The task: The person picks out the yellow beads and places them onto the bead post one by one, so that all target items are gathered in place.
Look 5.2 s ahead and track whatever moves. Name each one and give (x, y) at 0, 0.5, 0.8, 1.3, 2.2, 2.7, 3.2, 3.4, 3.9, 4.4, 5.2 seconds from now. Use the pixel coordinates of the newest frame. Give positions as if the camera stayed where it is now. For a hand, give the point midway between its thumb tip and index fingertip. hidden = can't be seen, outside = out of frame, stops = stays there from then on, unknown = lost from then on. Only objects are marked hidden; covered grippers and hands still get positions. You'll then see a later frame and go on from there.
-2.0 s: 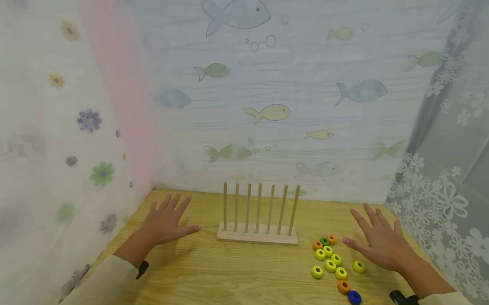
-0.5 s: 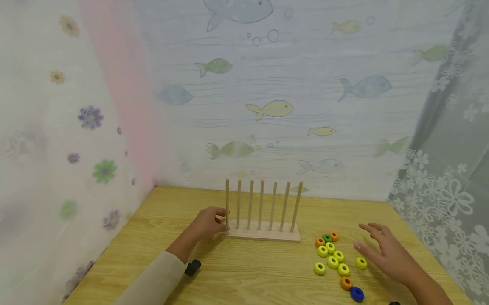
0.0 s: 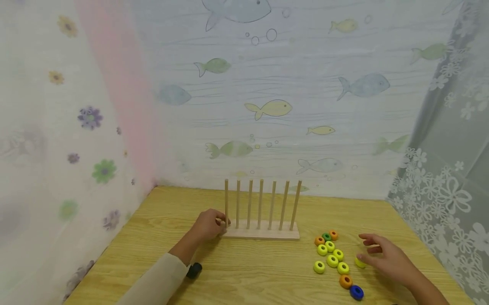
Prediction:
wooden seven-peg bead stand: (260, 218) (261, 226) (261, 232) stops
yellow bead: (360, 263) (360, 263) (360, 263) (359, 261) (358, 260) (357, 258) (357, 258) (356, 258) (351, 249) (349, 241) (338, 226)
left hand: (226, 227) (224, 236) (224, 241) stops
right hand: (354, 243) (355, 246) (354, 248) (354, 250) (353, 256) (352, 258) (352, 259) (351, 258) (346, 250) (344, 241) (334, 227)

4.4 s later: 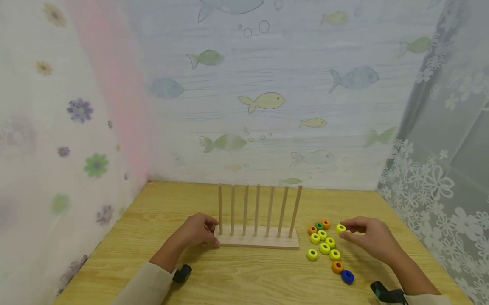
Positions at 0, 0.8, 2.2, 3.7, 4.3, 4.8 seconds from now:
yellow bead: (341, 229) (329, 215) (319, 193) (285, 181) (266, 180) (252, 180)
right hand: (335, 229) (326, 216) (317, 194) (282, 182) (263, 182) (249, 182)

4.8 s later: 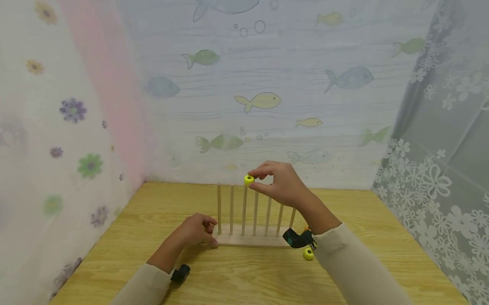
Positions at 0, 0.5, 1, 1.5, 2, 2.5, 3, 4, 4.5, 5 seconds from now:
yellow bead: (249, 180) (238, 181) (229, 181) (224, 181) (221, 181) (217, 185) (217, 187) (219, 230) stops
right hand: (246, 182) (235, 182) (227, 182) (223, 181) (220, 182) (218, 185) (218, 187) (219, 189) (219, 188) (221, 184)

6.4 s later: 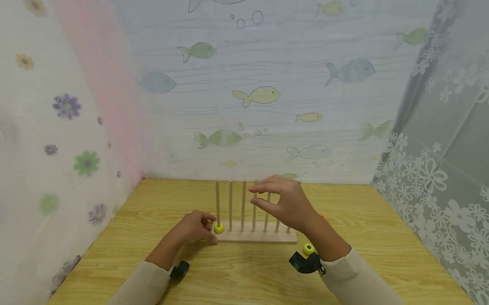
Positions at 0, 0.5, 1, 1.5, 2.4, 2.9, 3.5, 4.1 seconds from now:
right hand: (248, 196) (261, 204) (274, 211) (290, 212) (305, 215) (312, 219) (316, 224) (316, 227)

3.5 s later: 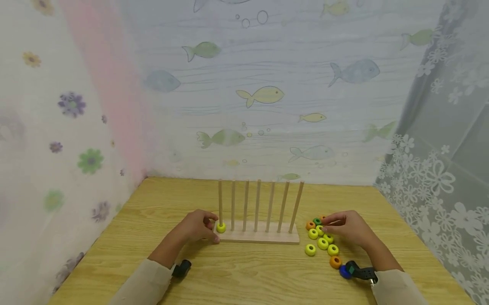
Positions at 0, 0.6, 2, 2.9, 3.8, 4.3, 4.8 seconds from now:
yellow bead: (320, 230) (320, 230) (320, 229) (322, 221) (321, 203) (318, 193) (314, 187)
right hand: (319, 225) (319, 228) (317, 229) (319, 220) (317, 204) (314, 195) (311, 189)

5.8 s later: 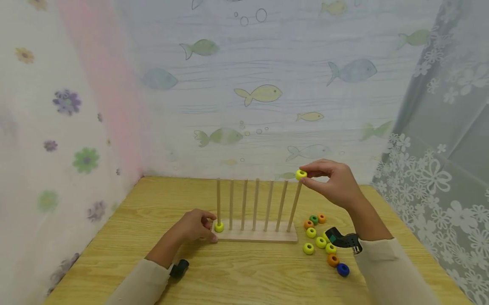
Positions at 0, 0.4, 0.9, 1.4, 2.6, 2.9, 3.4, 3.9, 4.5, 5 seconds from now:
yellow bead: (301, 175) (291, 174) (281, 173) (272, 174) (254, 175) (248, 176) (241, 177) (234, 177) (224, 179) (222, 179)
right hand: (298, 175) (288, 174) (278, 173) (268, 174) (251, 176) (247, 176) (239, 178) (232, 179) (223, 181) (221, 180)

